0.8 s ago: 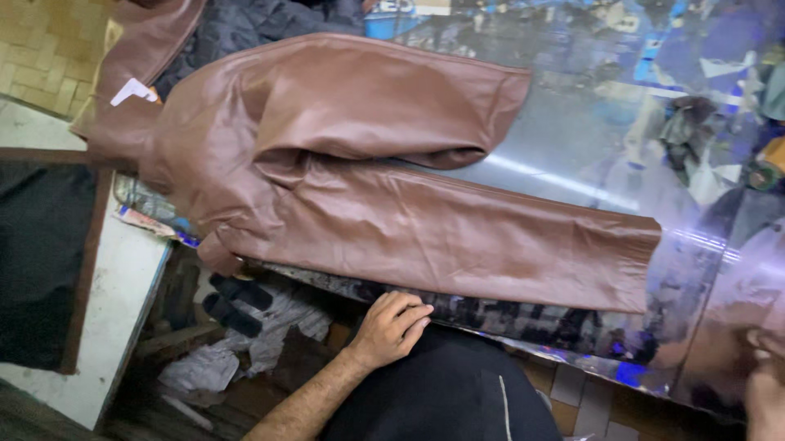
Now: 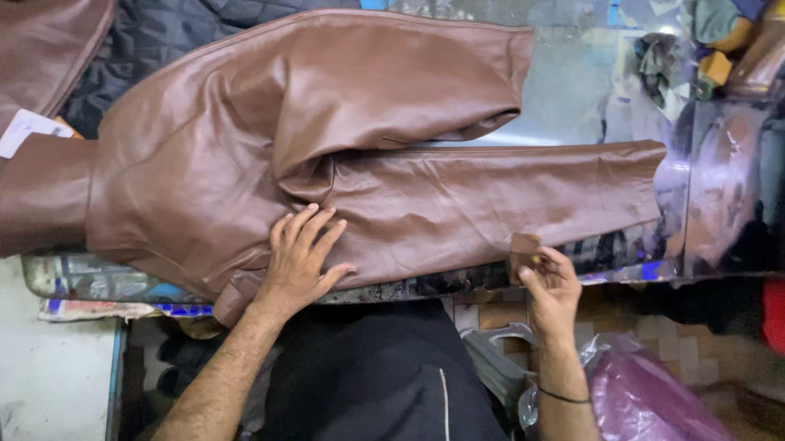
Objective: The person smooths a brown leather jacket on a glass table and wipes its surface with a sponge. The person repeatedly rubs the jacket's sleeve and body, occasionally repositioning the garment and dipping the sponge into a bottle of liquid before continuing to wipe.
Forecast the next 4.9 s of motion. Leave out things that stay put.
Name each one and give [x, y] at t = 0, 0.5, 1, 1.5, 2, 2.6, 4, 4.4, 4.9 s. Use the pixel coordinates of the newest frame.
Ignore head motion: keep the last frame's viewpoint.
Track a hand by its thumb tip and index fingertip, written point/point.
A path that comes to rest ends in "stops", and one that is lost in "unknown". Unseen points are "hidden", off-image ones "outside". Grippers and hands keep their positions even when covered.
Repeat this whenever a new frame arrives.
small brown-stained sponge: [525, 255] [463, 213] [437, 206] [497, 202] [436, 213] [459, 217] [423, 212] [371, 201] [375, 232]
left hand: [353, 269]/[342, 222] [351, 261]/[334, 198] [352, 261]/[337, 197] [349, 259]/[338, 197] [347, 258]/[338, 189] [345, 260]/[336, 195] [331, 268]/[328, 192] [328, 270]/[324, 193] [321, 269]/[324, 193]
right hand: [529, 268]/[549, 245] [476, 225]/[468, 216] [445, 216]/[431, 210] [480, 219]/[471, 213] [446, 220]/[437, 217] [453, 233]/[442, 229] [407, 234]/[397, 227] [383, 218]/[374, 210] [399, 240]/[387, 234]

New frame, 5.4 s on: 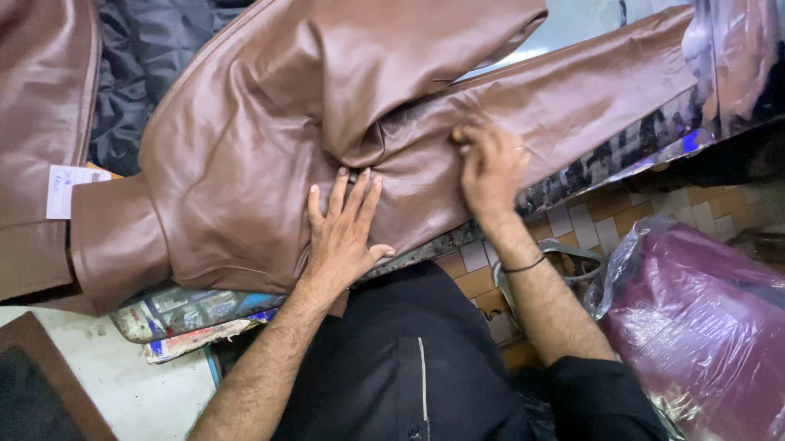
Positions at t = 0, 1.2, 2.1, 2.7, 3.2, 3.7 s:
small brown-stained sponge: [466, 132] [496, 165] [410, 214] [367, 209] [402, 192] [370, 190]
left hand: [396, 256]/[376, 180] [374, 242]/[373, 196] [348, 248]/[338, 195] [350, 257]/[322, 190] [354, 263]/[336, 206] [355, 274]/[320, 205]
right hand: [461, 148]/[455, 141] [509, 172]/[500, 166] [429, 213]/[419, 213] [390, 207]/[376, 203] [409, 208]/[397, 201] [380, 212]/[366, 205]

